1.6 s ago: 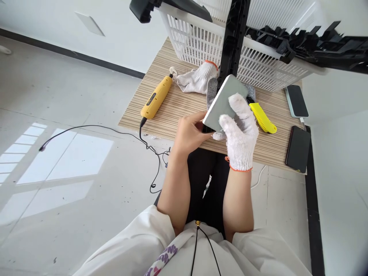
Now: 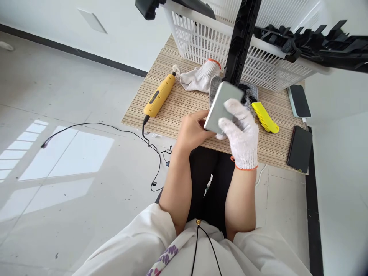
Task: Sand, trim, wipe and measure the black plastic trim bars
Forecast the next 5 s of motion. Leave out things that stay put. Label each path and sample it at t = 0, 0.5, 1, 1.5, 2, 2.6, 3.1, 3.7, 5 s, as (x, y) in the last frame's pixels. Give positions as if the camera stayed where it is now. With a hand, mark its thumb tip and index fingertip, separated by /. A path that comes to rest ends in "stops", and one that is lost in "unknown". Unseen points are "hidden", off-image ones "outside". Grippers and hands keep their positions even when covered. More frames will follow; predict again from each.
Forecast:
grey-green sanding block: (224, 108) (229, 104) (236, 101) (255, 101) (252, 98) stops
long black plastic trim bar: (239, 48) (240, 47) (245, 42) (254, 65) (241, 83) (242, 104) (249, 99) (247, 98) (238, 67)
yellow corded rotary tool: (160, 95) (160, 95) (160, 95) (160, 95) (160, 95) (166, 95) (202, 94) (232, 97) (247, 150)
left hand: (218, 129)/(215, 125) (218, 129)/(217, 124) (222, 131)/(220, 119) (227, 134)/(225, 119) (211, 171)/(231, 154) (172, 108)/(159, 94) (204, 110)/(211, 104) (235, 114)/(244, 112) (226, 100)/(230, 89)
right hand: (217, 124)/(218, 106) (220, 122)/(221, 104) (234, 115)/(239, 98) (267, 123)/(264, 106) unknown

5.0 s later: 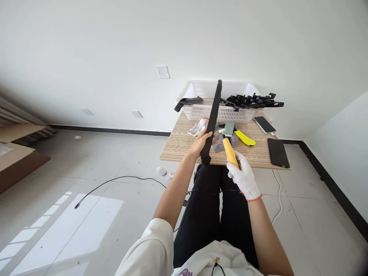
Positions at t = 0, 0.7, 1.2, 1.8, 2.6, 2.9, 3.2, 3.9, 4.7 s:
long black plastic trim bar: (213, 119) (198, 127) (195, 127) (197, 126) (197, 126) (198, 126) (198, 127) (195, 125) (198, 120)
yellow corded rotary tool: (230, 153) (223, 130) (216, 130) (217, 127) (219, 115) (221, 119) (224, 118) (216, 126) (206, 133)
left hand: (212, 132)/(213, 128) (191, 137)/(192, 141) (188, 137)/(189, 142) (188, 137)/(188, 142) (188, 138)/(189, 142) (189, 138)/(189, 143) (189, 139)/(189, 143) (187, 137)/(188, 142) (189, 146)/(186, 142)
right hand: (227, 163)/(230, 153) (221, 137)/(225, 128) (214, 137)/(218, 128) (218, 132)/(222, 131) (219, 125)/(223, 125) (220, 127)/(224, 127) (220, 126)/(225, 128) (217, 133)/(221, 132) (202, 146)/(205, 145)

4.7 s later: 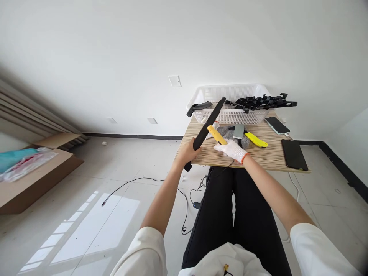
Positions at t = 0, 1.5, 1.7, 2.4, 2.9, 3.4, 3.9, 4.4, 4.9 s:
long black plastic trim bar: (209, 123) (212, 121) (211, 120) (206, 117) (210, 115) stops
yellow corded rotary tool: (217, 136) (218, 137) (218, 138) (213, 140) (216, 137) (219, 134) (217, 133) (215, 135) (222, 129)
left hand: (201, 148)/(198, 145) (198, 146)/(195, 144) (197, 146)/(194, 145) (195, 144)/(191, 143) (199, 140)/(195, 138) (200, 143)/(196, 139) (199, 142)/(198, 143) stops

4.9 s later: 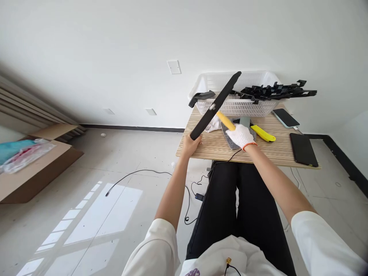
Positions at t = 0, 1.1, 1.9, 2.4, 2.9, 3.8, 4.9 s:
long black plastic trim bar: (216, 107) (213, 106) (209, 106) stops
yellow corded rotary tool: (227, 122) hidden (233, 103) (231, 103) (230, 113) (228, 122) (212, 133)
left hand: (203, 135)/(200, 139) (199, 134)/(196, 137) (193, 135)/(191, 137) stops

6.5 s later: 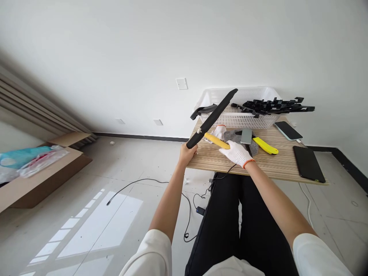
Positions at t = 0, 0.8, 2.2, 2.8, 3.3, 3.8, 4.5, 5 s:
yellow corded rotary tool: (217, 141) (210, 149) (221, 137) (220, 141) (220, 141) (219, 142) (219, 143) (216, 140)
right hand: (220, 147)/(225, 147) (212, 157)/(218, 158) (222, 148)/(226, 151) (220, 147)/(224, 154) (221, 145)/(225, 155) (219, 149)/(221, 152) (221, 148)/(221, 151) (222, 144)/(223, 153)

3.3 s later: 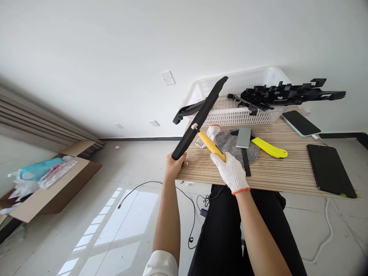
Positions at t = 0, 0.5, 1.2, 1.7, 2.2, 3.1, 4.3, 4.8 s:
long black plastic trim bar: (201, 117) (200, 118) (200, 119) (201, 119) (199, 119) (199, 119) (194, 121) (195, 123)
yellow corded rotary tool: (212, 146) (210, 149) (210, 150) (207, 146) (216, 138) (220, 133) (220, 138) (214, 147)
right hand: (212, 154)/(219, 162) (210, 158)/(215, 160) (212, 158)/(215, 159) (213, 151)/(218, 160) (214, 150)/(220, 154) (219, 143)/(223, 149) (221, 145)/(228, 148) (215, 159)/(222, 160)

